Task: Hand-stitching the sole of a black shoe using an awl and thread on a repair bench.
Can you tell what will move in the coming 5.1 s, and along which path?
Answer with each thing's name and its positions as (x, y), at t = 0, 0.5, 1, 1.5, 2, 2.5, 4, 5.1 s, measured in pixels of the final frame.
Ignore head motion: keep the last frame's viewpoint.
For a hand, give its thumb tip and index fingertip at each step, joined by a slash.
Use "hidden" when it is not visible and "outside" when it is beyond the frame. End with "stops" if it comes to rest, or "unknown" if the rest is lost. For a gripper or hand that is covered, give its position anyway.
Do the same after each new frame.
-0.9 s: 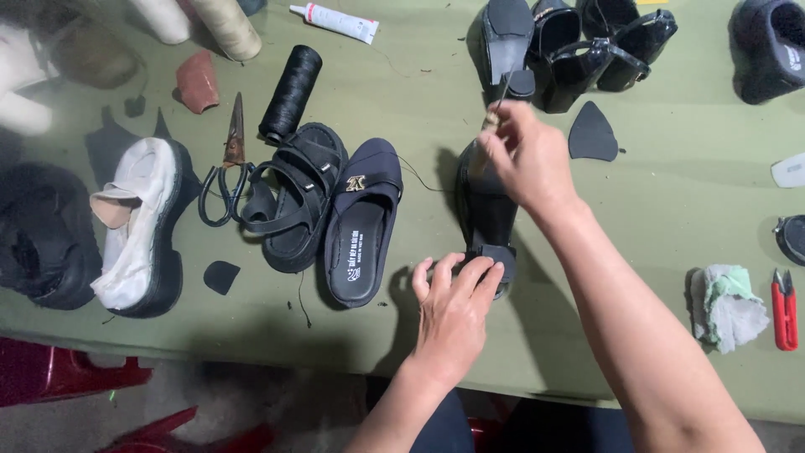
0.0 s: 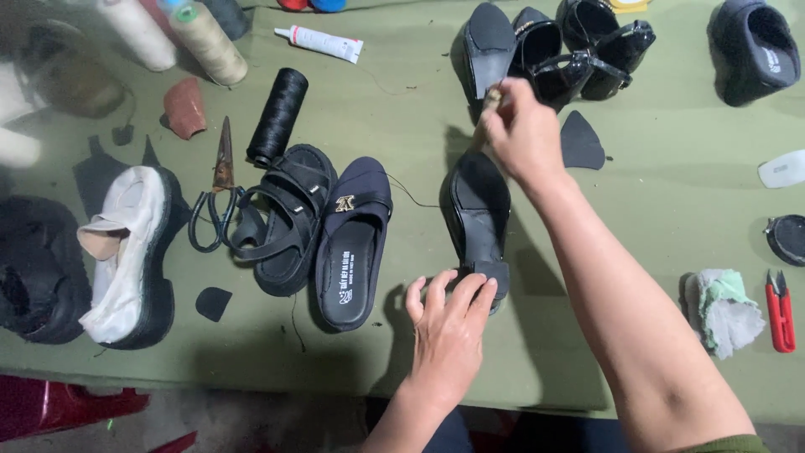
wooden-handled awl: (489, 104) (532, 111) (526, 150) (519, 174) (467, 168) (491, 112) (588, 255) (619, 281)
left hand: (467, 310)/(490, 283) (468, 303)/(491, 283) (472, 307)/(490, 282) (467, 314)/(489, 284) (469, 312)/(485, 287) (459, 317)/(484, 285) (478, 323)/(493, 299) (487, 310)/(511, 292)
right hand: (488, 109)/(496, 89) (527, 118)/(536, 96) (519, 163)/(531, 140) (510, 190)/(520, 161) (463, 187)/(468, 157) (483, 127)/(498, 96) (572, 269)/(599, 233) (599, 295)/(624, 267)

